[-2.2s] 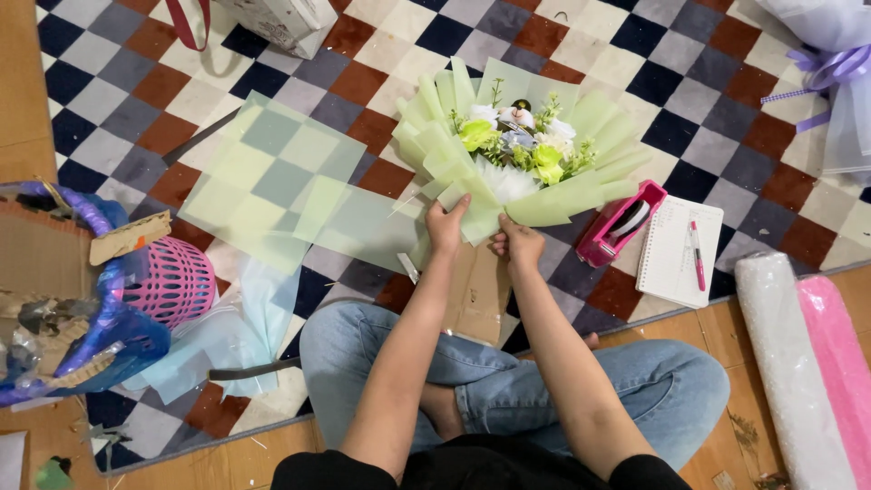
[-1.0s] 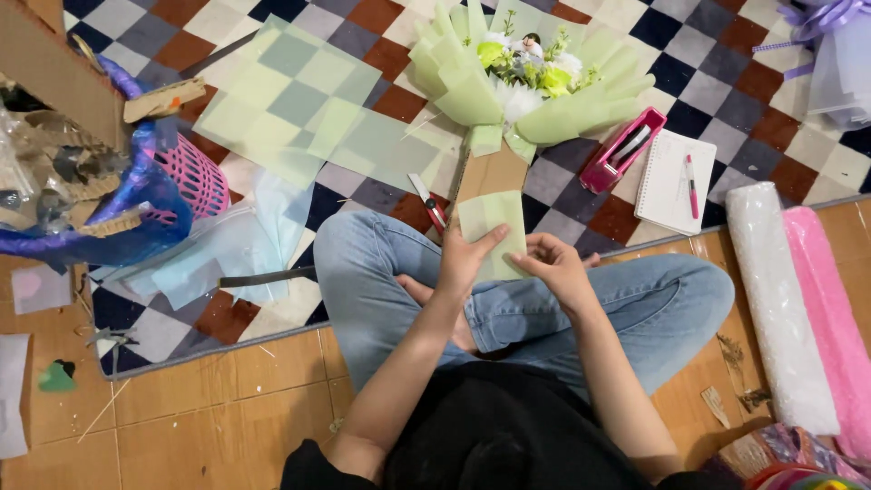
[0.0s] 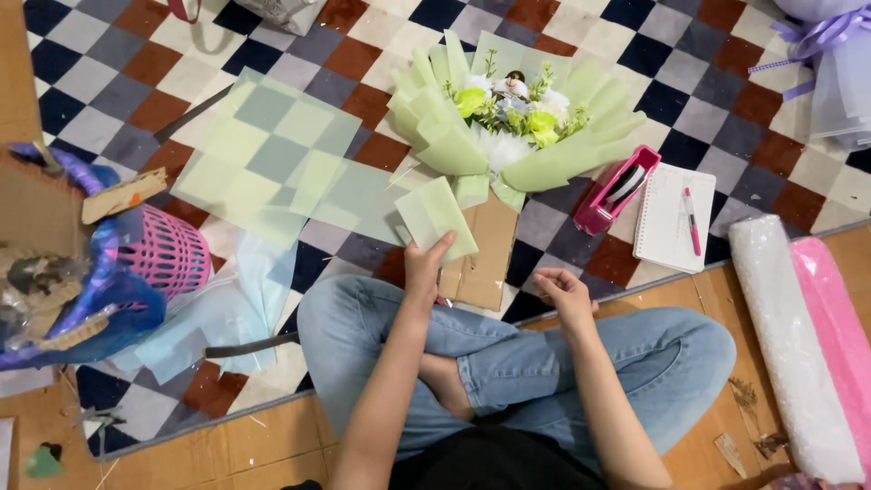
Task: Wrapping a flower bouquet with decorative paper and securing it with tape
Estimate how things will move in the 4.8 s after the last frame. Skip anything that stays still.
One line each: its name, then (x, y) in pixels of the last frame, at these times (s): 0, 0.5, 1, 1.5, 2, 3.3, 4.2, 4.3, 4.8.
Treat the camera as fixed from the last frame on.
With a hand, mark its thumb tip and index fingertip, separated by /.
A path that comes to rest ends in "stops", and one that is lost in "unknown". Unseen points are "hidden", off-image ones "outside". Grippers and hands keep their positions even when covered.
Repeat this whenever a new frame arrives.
small folded light green wrapping paper: (435, 219) (471, 170) (474, 171) (475, 173) (473, 176) (474, 261) (477, 307) (476, 305) (502, 308)
left hand: (456, 231)/(441, 226) (493, 176)/(473, 173) (484, 178)/(467, 187) (483, 178)/(468, 178) (480, 178)/(465, 178) (491, 283)/(473, 262) (508, 332)/(488, 314) (508, 326)/(489, 311) (514, 332)/(501, 318)
right hand: (535, 278)/(538, 272) (503, 187)/(506, 189) (502, 178)/(505, 188) (500, 179)/(504, 185) (501, 176)/(503, 181) (500, 269)/(503, 265) (503, 313)/(507, 311) (502, 315)/(507, 312) (513, 279)/(516, 271)

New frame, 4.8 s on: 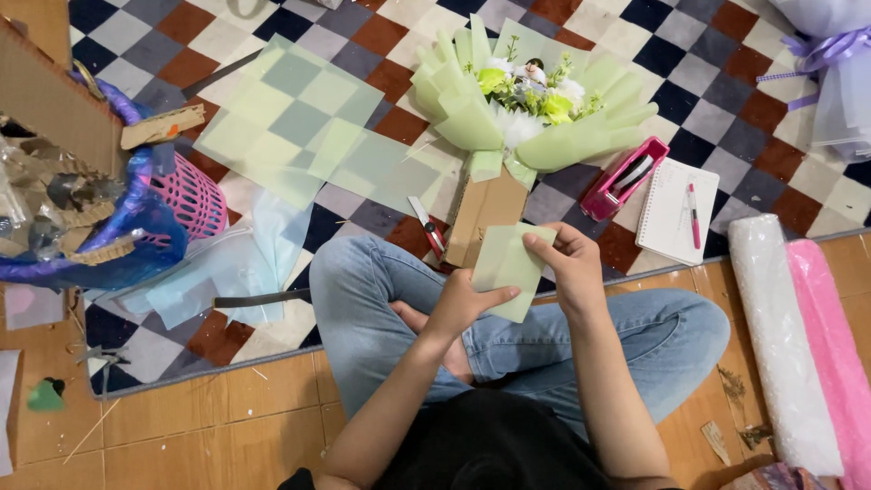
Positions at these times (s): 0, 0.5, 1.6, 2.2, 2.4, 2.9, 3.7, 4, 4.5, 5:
small folded light green wrapping paper: (512, 268) (487, 235) (483, 237) (487, 256) (485, 239) (473, 219) (485, 225) (484, 227) (484, 223) (510, 214)
left hand: (521, 292)/(508, 280) (522, 257)/(497, 238) (521, 245)/(494, 235) (505, 250)/(496, 241) (512, 245)/(493, 227) (510, 234)/(488, 229) (524, 242)/(489, 221) (520, 242)/(493, 220) (521, 248)/(498, 222) (508, 243)/(499, 232)
right hand: (525, 238)/(528, 232) (514, 258)/(520, 251) (514, 248)/(518, 244) (509, 240)/(513, 234) (510, 241)/(515, 234) (504, 244)/(505, 237) (516, 244)/(515, 240) (510, 245)/(510, 240) (513, 248)/(519, 241) (527, 236)/(531, 233)

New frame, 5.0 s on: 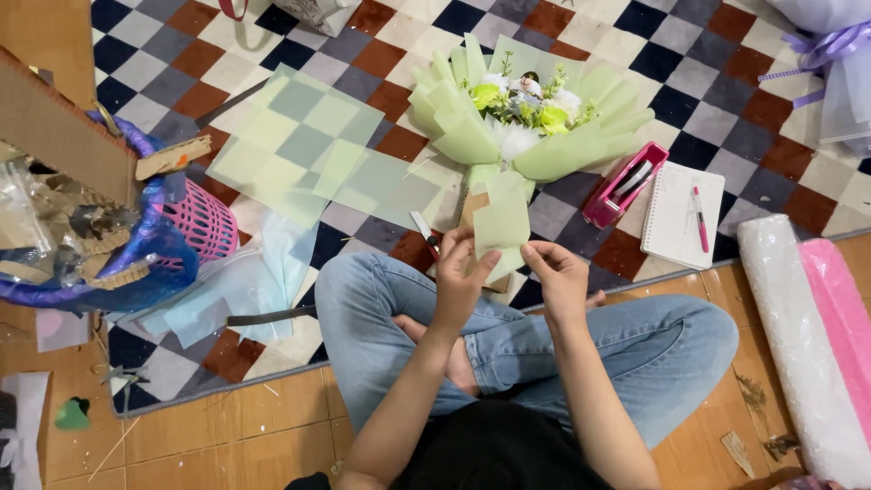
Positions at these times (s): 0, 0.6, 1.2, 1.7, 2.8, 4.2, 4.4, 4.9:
small folded light green wrapping paper: (502, 225) (491, 228) (483, 164) (494, 165) (493, 174) (478, 167) (472, 206) (493, 264)
left hand: (501, 252)/(492, 242) (499, 264)/(487, 233) (481, 191)/(475, 188) (487, 180)/(477, 177) (480, 175)/(466, 169) (469, 182)/(464, 177) (462, 210)/(460, 196) (463, 268)/(461, 256)
right hand: (521, 245)/(526, 242) (515, 247)/(518, 244) (510, 176)/(512, 177) (512, 178)/(516, 182) (511, 183)/(532, 189) (507, 191)/(518, 179) (523, 214)/(518, 202) (536, 271)/(550, 237)

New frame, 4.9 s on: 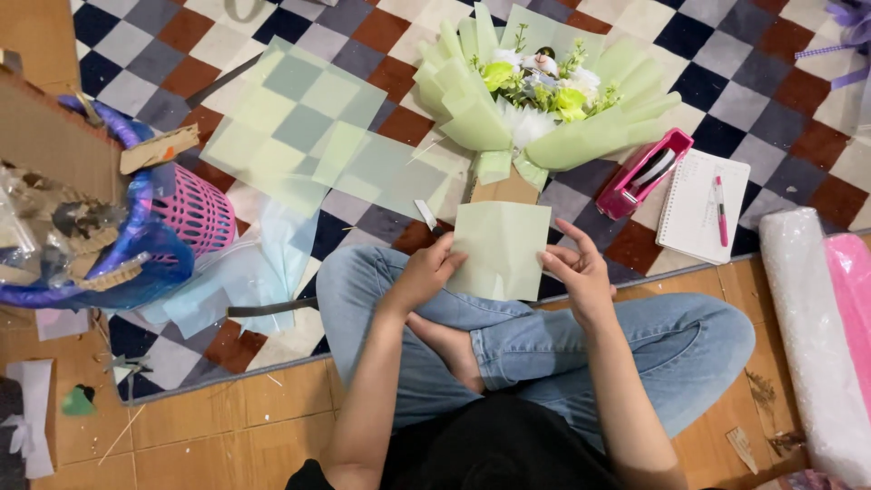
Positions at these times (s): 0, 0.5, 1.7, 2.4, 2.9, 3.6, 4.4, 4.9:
small folded light green wrapping paper: (499, 250) (503, 263) (497, 257) (491, 167) (498, 155) (499, 149) (498, 142) (520, 233)
left hand: (469, 256)/(467, 243) (463, 260)/(475, 230) (514, 254)/(496, 244) (504, 183)/(492, 168) (506, 157)/(489, 159) (501, 158)/(487, 157) (504, 149)/(487, 160) (516, 236)/(512, 235)
right hand: (544, 258)/(560, 222) (525, 293)/(554, 237) (500, 286)/(509, 273) (522, 181)/(529, 178) (531, 166)/(537, 170) (525, 162)/(535, 171) (527, 158)/(535, 171) (540, 266)/(562, 233)

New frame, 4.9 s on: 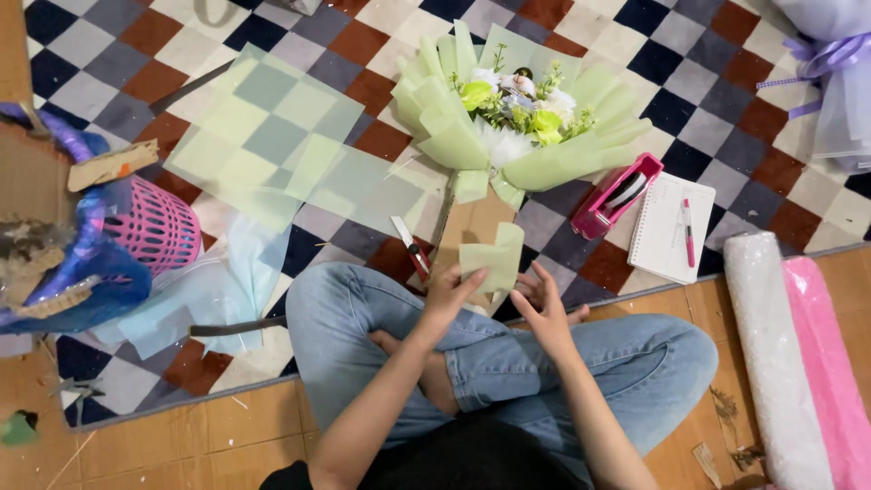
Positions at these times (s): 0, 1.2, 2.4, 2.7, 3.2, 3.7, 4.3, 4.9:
small folded light green wrapping paper: (493, 260) (562, 336) (592, 297) (572, 309) (569, 332) (565, 320) (512, 278) (538, 312)
left hand: (488, 264)/(484, 262) (550, 344)/(549, 327) (574, 371)/(576, 309) (573, 349)/(549, 275) (559, 370)/(549, 330) (555, 346)/(543, 318) (525, 314)/(508, 292) (535, 346)/(528, 329)
right hand: (512, 294)/(534, 260) (589, 343)/(603, 332) (586, 313)/(603, 299) (555, 331)/(584, 302) (588, 307)/(604, 288) (596, 292)/(606, 274) (528, 314)/(535, 304) (546, 290)/(562, 274)

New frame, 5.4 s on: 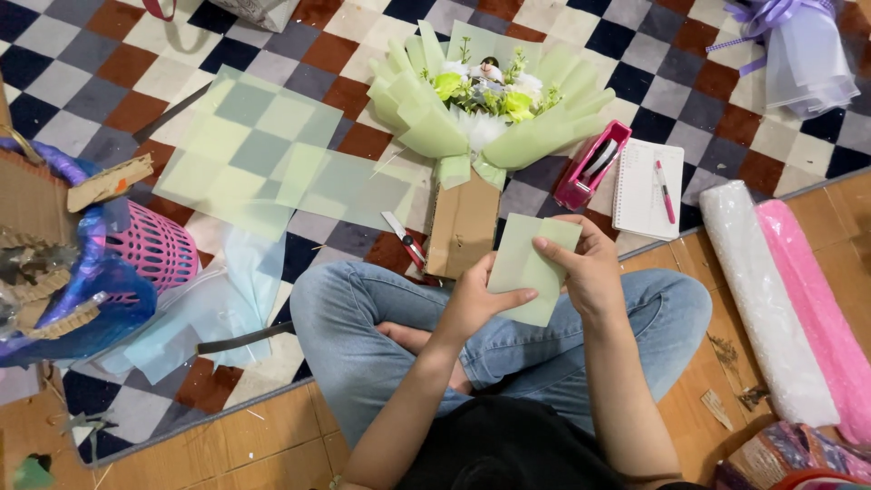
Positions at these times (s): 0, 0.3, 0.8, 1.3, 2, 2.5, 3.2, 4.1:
small folded light green wrapping paper: (532, 268) (531, 266) (509, 245) (484, 233) (457, 246) (475, 243) stops
left hand: (539, 296)/(524, 260) (534, 289)/(527, 278) (528, 267)/(513, 262) (507, 252)/(493, 245) (481, 267)/(463, 259) (499, 273)/(483, 256) (511, 260)/(485, 244) (508, 255)/(482, 255)
right hand: (536, 239)/(549, 225) (536, 238)/(549, 226) (534, 244)/(541, 221) (512, 263)/(517, 252) (487, 270)/(490, 262) (503, 271)/(505, 263) (500, 273)/(505, 265) (500, 267)/(503, 258)

